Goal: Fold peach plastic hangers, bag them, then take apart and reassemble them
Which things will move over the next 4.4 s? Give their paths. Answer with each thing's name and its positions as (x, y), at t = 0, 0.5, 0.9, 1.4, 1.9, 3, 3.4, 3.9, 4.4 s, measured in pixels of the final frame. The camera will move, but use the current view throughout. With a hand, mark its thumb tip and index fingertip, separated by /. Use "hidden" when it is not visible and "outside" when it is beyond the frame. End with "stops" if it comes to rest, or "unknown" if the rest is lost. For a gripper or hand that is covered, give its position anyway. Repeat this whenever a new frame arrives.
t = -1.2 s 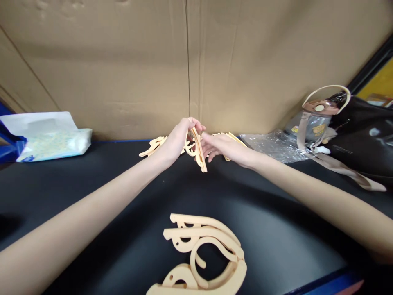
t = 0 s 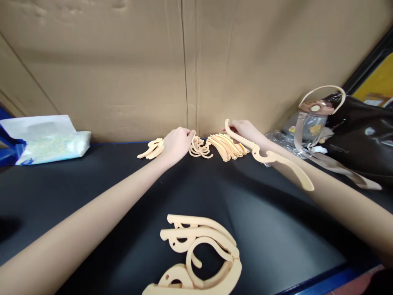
peach plastic folding hanger: (258, 153) (206, 145) (210, 156) (208, 160) (230, 130) hidden hidden hidden hidden
peach plastic folding hanger: (212, 254) (212, 254) (212, 254) (212, 254) (212, 254) (214, 248) (218, 231) (225, 190) (236, 189)
left hand: (196, 132)/(193, 145) (200, 134)/(199, 154) (209, 157)/(204, 163) (208, 159)/(205, 169) (195, 153)/(193, 160) (185, 135)/(185, 138) (206, 153)/(202, 161) (208, 156)/(207, 162) (211, 161)/(214, 167)
right hand: (227, 124)/(225, 129) (241, 135)/(243, 135) (218, 154)/(214, 154) (221, 158)/(215, 158) (228, 126)/(227, 137) (190, 231)/(203, 224) (210, 196)/(209, 199) (219, 159)/(216, 156) (231, 161)/(224, 162)

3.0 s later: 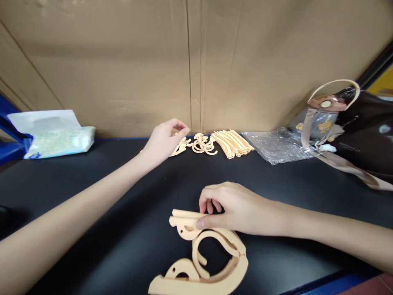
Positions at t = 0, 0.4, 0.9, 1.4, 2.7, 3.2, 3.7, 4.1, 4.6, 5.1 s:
peach plastic folding hanger: (218, 244) (221, 227) (229, 187) (240, 186) (202, 149) (206, 168) (188, 166) (202, 160) (222, 150) (242, 159)
left hand: (189, 131)/(188, 133) (210, 149)/(206, 158) (212, 152)/(211, 158) (215, 157)/(218, 163) (212, 147)/(197, 156) (221, 173)/(210, 175) (211, 157)/(192, 160) (200, 142)/(206, 152) (216, 141)/(212, 150) (220, 151)/(220, 162)
right hand: (194, 227)/(206, 220) (213, 193)/(212, 195) (224, 156)/(220, 152) (235, 158)/(228, 159) (230, 149)/(235, 146) (226, 167)/(218, 167) (235, 123)/(235, 129) (242, 124)/(242, 133) (225, 151)/(226, 160) (236, 149)/(229, 144)

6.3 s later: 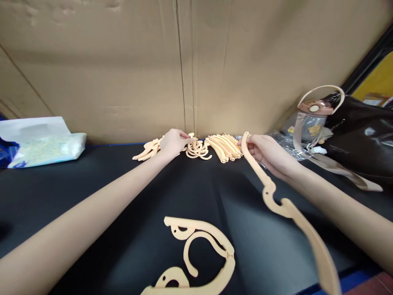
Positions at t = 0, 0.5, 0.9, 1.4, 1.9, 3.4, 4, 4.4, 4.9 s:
peach plastic folding hanger: (276, 203) (200, 156) (172, 159) (171, 164) (173, 168) (177, 170) (196, 165) (202, 166) (232, 129)
left hand: (195, 141)/(189, 140) (208, 157)/(202, 164) (177, 161)/(171, 170) (172, 166)/(167, 176) (177, 172)/(169, 178) (177, 172)/(173, 182) (196, 164)/(195, 165) (205, 163)/(206, 171) (174, 131)/(170, 137)
right hand: (242, 142)/(242, 146) (240, 129)/(231, 130) (233, 140)/(233, 150) (245, 134)/(237, 138) (245, 146)/(242, 147) (244, 144)/(239, 144) (201, 169)/(203, 170) (213, 162)/(206, 158) (231, 127)/(232, 135)

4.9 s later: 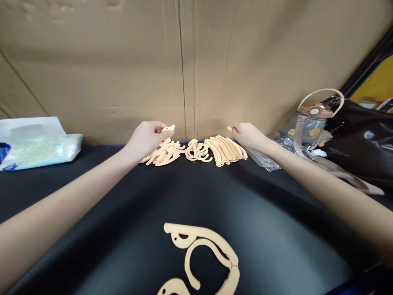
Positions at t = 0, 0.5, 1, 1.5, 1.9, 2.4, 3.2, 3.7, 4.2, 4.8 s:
peach plastic folding hanger: (233, 131) (236, 145) hidden hidden hidden hidden hidden hidden hidden hidden
peach plastic folding hanger: (205, 263) (205, 263) (205, 263) (211, 249) (209, 221) (253, 220) (246, 181) (211, 165) (200, 171) (178, 187)
left hand: (174, 133)/(170, 139) (163, 138)/(155, 138) (178, 199)/(174, 192) (190, 212)/(183, 215) (198, 182)/(196, 191) (202, 177)/(199, 189) (176, 136)/(171, 131) (200, 159)/(192, 174) (206, 177)/(198, 178) (203, 201)/(182, 213)
right hand: (232, 129)/(233, 137) (228, 137)/(228, 137) (230, 136)/(228, 137) (200, 217)/(206, 219) (205, 187)/(209, 188) (219, 176)/(210, 178) (237, 144)/(235, 141) (242, 142)/(250, 142) (213, 165)/(211, 165) (236, 132)/(236, 140)

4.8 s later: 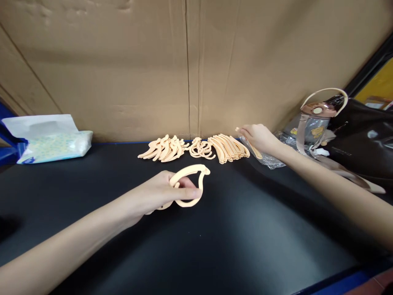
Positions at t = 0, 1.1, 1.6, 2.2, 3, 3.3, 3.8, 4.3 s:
peach plastic folding hanger: (184, 180) (188, 194) (205, 160) (223, 178) (302, 180) (280, 206) (211, 151) (210, 170)
peach plastic hanger hook: hidden hidden (182, 184) (184, 191) (196, 140) (200, 139) hidden hidden
left hand: (208, 193)/(188, 204) (193, 164)/(208, 203) (185, 161)/(187, 175) (194, 171)/(195, 181) (203, 137)/(200, 147) (203, 139)/(198, 145) (204, 146)/(209, 166) (214, 177)/(212, 188)
right hand: (240, 130)/(239, 139) (187, 195)/(185, 196) (199, 156)/(196, 156) (203, 164)/(204, 165) (239, 138)/(239, 146) (243, 151)/(243, 152) (248, 144)/(251, 142) (228, 171)/(221, 174)

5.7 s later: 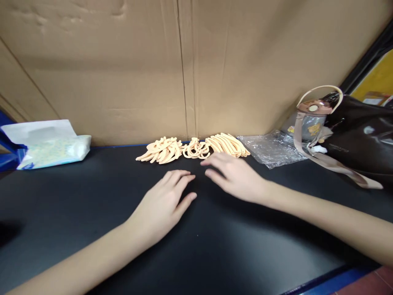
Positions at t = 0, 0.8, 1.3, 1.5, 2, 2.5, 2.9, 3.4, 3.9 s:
left hand: (195, 192)/(194, 179) (192, 200)/(193, 179) (192, 205)/(193, 180) unknown
right hand: (207, 169)/(202, 165) (201, 202)/(196, 177) (202, 202)/(197, 176) (201, 202)/(197, 177) (202, 201)/(197, 177) (202, 202)/(197, 177) (202, 201)/(196, 178) (209, 276)/(192, 267) (218, 270)/(197, 274)

